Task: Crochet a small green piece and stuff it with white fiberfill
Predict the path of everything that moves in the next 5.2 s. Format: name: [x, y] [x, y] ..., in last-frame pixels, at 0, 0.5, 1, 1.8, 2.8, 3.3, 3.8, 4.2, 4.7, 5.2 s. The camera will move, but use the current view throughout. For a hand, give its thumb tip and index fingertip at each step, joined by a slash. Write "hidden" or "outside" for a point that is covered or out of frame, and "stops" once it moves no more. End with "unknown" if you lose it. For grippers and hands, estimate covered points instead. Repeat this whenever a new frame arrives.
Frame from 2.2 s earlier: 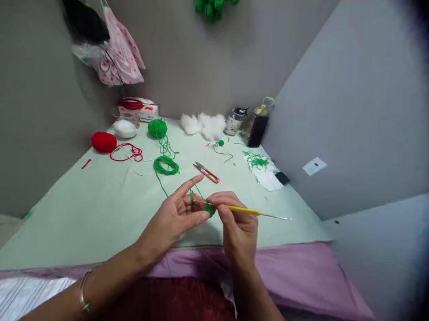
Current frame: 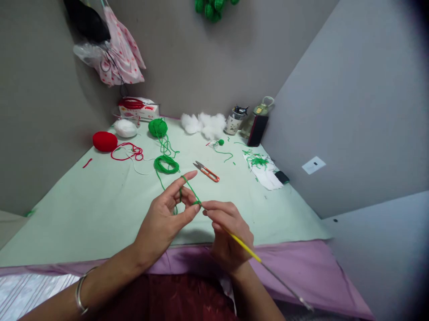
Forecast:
yellow-handled crochet hook: [241, 243] [244, 231] [215, 251] [243, 216] [248, 200] [248, 237] [241, 237] [244, 206] [250, 204] [241, 200]
small green crochet piece: [198, 204] [199, 204] [195, 201] [207, 211] [205, 207] [203, 206] [200, 204] [203, 207] [197, 199] [205, 204]
left hand: [203, 200]/[197, 171] [202, 203]/[198, 172] [199, 201]/[196, 174] [211, 207]/[207, 179] [206, 202]/[209, 186] [202, 204]/[205, 183] [204, 199]/[206, 183] [207, 202]/[209, 182] [204, 197]/[207, 184] [207, 201]/[206, 182]
right hand: [215, 221]/[203, 215] [218, 217]/[204, 217] [202, 219]/[191, 211] [215, 208]/[205, 206] [235, 197]/[224, 201] [222, 218]/[209, 215] [213, 216]/[205, 208] [223, 200]/[214, 203] [230, 198]/[221, 199] [224, 197]/[216, 197]

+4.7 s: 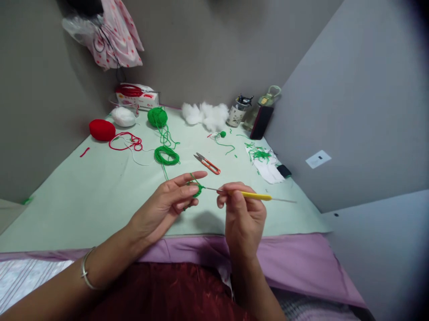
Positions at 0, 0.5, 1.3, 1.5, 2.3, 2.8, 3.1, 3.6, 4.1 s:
yellow-handled crochet hook: [253, 195] [243, 192] [254, 210] [251, 221] [235, 226] [238, 217] [253, 200] [249, 194] [213, 237]
small green crochet piece: [197, 190] [205, 195] [203, 194] [201, 195] [203, 198] [203, 194] [201, 193] [203, 196] [205, 194]
left hand: [204, 187]/[207, 175] [207, 192]/[207, 173] [205, 192]/[207, 171] [205, 197]/[207, 172] [205, 192]/[208, 176] [207, 194]/[206, 172] [204, 189]/[206, 174] [203, 192]/[207, 178] [208, 193]/[204, 168]
right hand: [232, 189]/[222, 190] [226, 188]/[217, 189] [228, 201]/[217, 197] [221, 206]/[209, 203] [213, 206]/[204, 200] [211, 200]/[203, 194] [229, 193]/[220, 192] [232, 192]/[220, 192] [207, 207]/[197, 198]

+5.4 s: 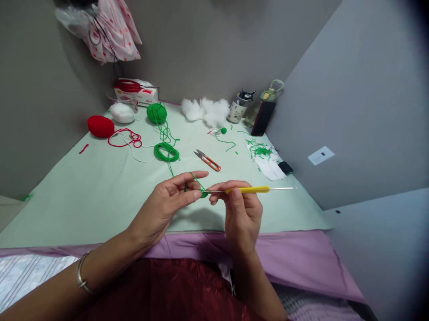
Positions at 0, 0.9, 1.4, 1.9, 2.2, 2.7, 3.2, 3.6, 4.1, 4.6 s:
yellow-handled crochet hook: [249, 190] [244, 197] [240, 192] [231, 191] [242, 191] [238, 192] [212, 227] [233, 206] [249, 202] [240, 193]
left hand: [205, 189]/[207, 173] [208, 188]/[209, 172] [206, 185]/[208, 172] [203, 191]/[208, 185] [205, 190]/[206, 177] [202, 190]/[202, 174] [204, 192]/[202, 175] [206, 196]/[207, 177] [205, 193]/[208, 176] [200, 196]/[203, 178]
right hand: [233, 188]/[222, 190] [221, 190]/[211, 188] [218, 187]/[207, 184] [210, 188]/[198, 190] [220, 187]/[209, 185] [216, 188]/[206, 187] [199, 204]/[193, 192] [211, 197]/[204, 194] [230, 195]/[223, 194] [220, 190]/[213, 189]

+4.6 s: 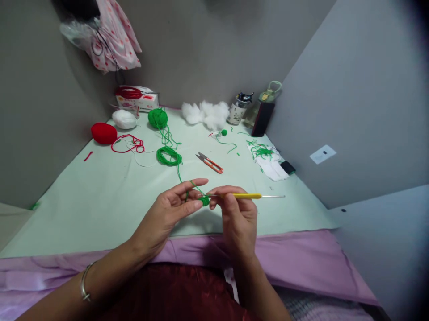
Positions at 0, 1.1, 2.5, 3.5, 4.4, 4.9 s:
yellow-handled crochet hook: [245, 195] [235, 205] [244, 200] [237, 188] [239, 197] [242, 196]
small green crochet piece: [204, 201] [199, 196] [194, 193] [199, 197] [198, 196] [193, 193]
left hand: [206, 199]/[207, 181] [202, 194]/[199, 171] [195, 191]/[198, 174] [198, 193]/[201, 178] [198, 191]/[200, 174] [196, 191]/[199, 176]
right hand: [225, 193]/[217, 192] [208, 198]/[199, 191] [222, 193]/[211, 192] [223, 187]/[213, 189] [220, 192]/[210, 191] [220, 191]/[211, 190]

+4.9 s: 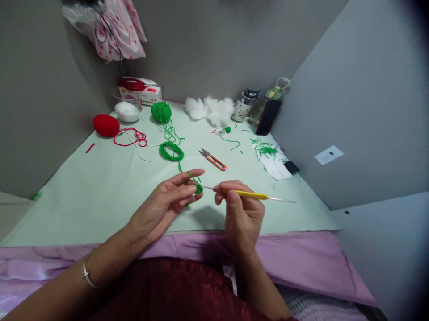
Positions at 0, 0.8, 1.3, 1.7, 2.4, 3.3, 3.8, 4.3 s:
yellow-handled crochet hook: [249, 194] [246, 188] [245, 219] [221, 238] [247, 193] [260, 202] [253, 199] [241, 205]
small green crochet piece: [198, 189] [201, 197] [199, 194] [202, 193] [203, 197] [199, 193] [199, 195] [206, 204]
left hand: [201, 187]/[204, 173] [202, 192]/[206, 179] [199, 194]/[203, 178] [205, 192]/[204, 172] [207, 193]/[209, 180] [201, 187]/[204, 185] [202, 190]/[205, 188] [208, 199]/[206, 168]
right hand: [226, 189]/[217, 187] [232, 188]/[220, 189] [218, 205]/[207, 203] [204, 209]/[197, 202] [224, 189]/[216, 187] [236, 193]/[226, 191] [231, 192]/[221, 190] [215, 197]/[208, 195]

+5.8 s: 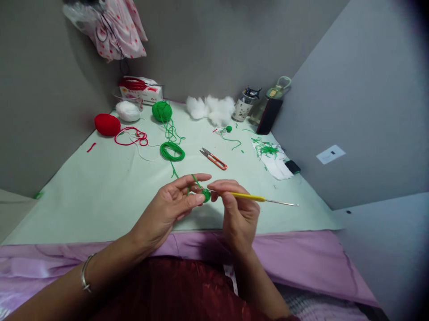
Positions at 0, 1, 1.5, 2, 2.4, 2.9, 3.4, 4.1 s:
yellow-handled crochet hook: [246, 197] [246, 185] [246, 216] [249, 212] [238, 222] [243, 205] [243, 194] [238, 214]
small green crochet piece: [206, 194] [204, 192] [200, 188] [202, 190] [202, 192] [205, 193] stops
left hand: [208, 191]/[209, 174] [207, 191]/[208, 173] [202, 189]/[198, 163] [203, 189]/[202, 169] [205, 188]/[206, 172] [208, 190]/[207, 168] [210, 196]/[210, 171] [208, 186]/[213, 172]
right hand: [225, 191]/[215, 191] [232, 184]/[222, 186] [217, 201]/[206, 199] [222, 203]/[212, 198] [214, 203]/[205, 194] [219, 195]/[210, 193] [220, 191]/[212, 190] [216, 193]/[208, 188]

